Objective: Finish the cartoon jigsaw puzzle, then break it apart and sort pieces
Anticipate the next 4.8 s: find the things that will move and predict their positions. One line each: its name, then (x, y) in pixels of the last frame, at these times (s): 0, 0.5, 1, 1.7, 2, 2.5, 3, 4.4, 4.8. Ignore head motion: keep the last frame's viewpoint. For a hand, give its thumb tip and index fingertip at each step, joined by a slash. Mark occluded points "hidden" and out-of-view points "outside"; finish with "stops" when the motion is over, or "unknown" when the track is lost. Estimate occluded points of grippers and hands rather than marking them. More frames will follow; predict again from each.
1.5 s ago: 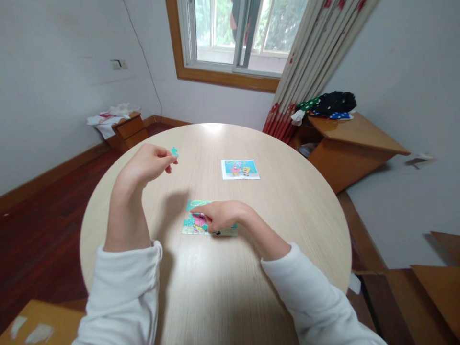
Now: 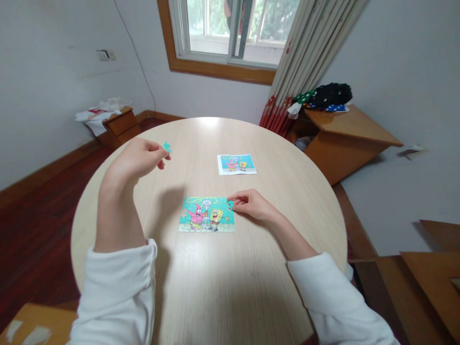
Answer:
teal jigsaw piece: (167, 148) (167, 148) (175, 152) hidden hidden hidden hidden (172, 183) (195, 190)
teal jigsaw piece: (231, 205) (230, 205) (232, 198) (194, 206) (180, 210) (182, 210) (182, 210) hidden hidden
left hand: (167, 154)/(168, 162) (168, 156)/(168, 162) (171, 157)/(169, 165) (170, 189)/(170, 190) (170, 190)/(169, 191) (170, 190)/(168, 191) (170, 190)/(167, 191) (171, 185)/(173, 189) (203, 212)/(191, 222)
right hand: (231, 209)/(226, 203) (234, 210)/(226, 205) (233, 202)/(227, 196) (197, 202)/(184, 198) (181, 206)/(164, 204) (184, 207)/(172, 205) (183, 208)/(173, 208) (243, 181)/(239, 179) (198, 213)/(189, 209)

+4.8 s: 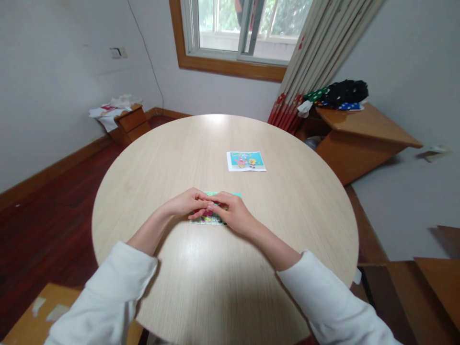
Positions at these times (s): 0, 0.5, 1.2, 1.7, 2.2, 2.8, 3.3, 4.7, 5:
teal jigsaw piece: (207, 184) (237, 194) (242, 201) (241, 199) (241, 200) hidden hidden hidden hidden
left hand: (215, 205)/(204, 214) (190, 180)/(183, 185) (196, 201)/(183, 198) (196, 204)/(185, 201) (196, 203)/(185, 201) (194, 198)/(184, 198) (185, 192)/(188, 202) stops
right hand: (211, 205)/(202, 202) (235, 192)/(233, 192) (242, 198)/(241, 196) (240, 201)/(239, 200) (241, 200)/(239, 200) (253, 192)/(251, 193) (250, 206)/(240, 206) (244, 191)/(240, 179) (238, 200)/(241, 175)

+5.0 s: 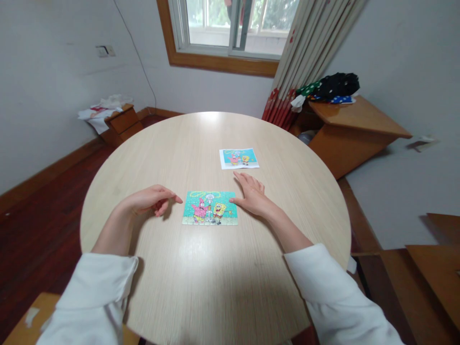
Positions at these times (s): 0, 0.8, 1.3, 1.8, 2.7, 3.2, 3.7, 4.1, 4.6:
cartoon jigsaw puzzle: (211, 208) (211, 208) (211, 208) (211, 201) (214, 197) (215, 187) (215, 179) (216, 173) (216, 172)
left hand: (176, 197)/(182, 205) (169, 181)/(174, 187) (173, 177)/(178, 181) (210, 200)/(207, 186) (214, 197)/(212, 182) (215, 187)/(214, 174) unknown
right hand: (231, 198)/(233, 173) (206, 209)/(213, 186) unknown

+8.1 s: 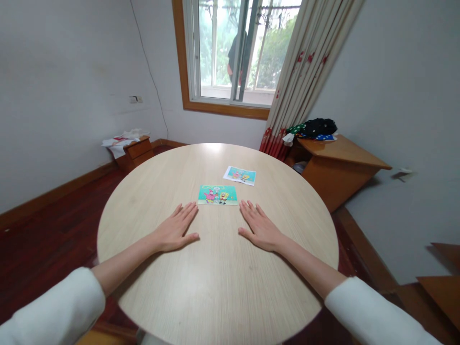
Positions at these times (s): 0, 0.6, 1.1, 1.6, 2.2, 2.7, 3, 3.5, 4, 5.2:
left hand: (198, 235)/(198, 208) (207, 251)/(208, 218) unknown
right hand: (237, 229)/(239, 205) (228, 247)/(225, 219) (227, 247)/(224, 220) unknown

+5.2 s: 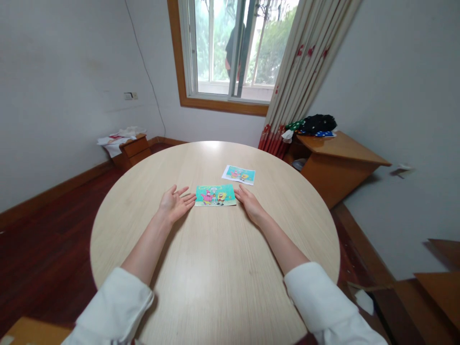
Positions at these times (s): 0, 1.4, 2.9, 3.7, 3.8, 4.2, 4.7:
left hand: (178, 186)/(189, 187) (178, 187)/(189, 188) (178, 188)/(189, 187) (177, 188)/(187, 188) (177, 189)/(187, 188) (203, 205)/(207, 205) (213, 211)/(220, 205)
right hand: (238, 188)/(238, 182) (231, 190)/(228, 190) (227, 191)/(223, 190) (225, 188)/(218, 188) stops

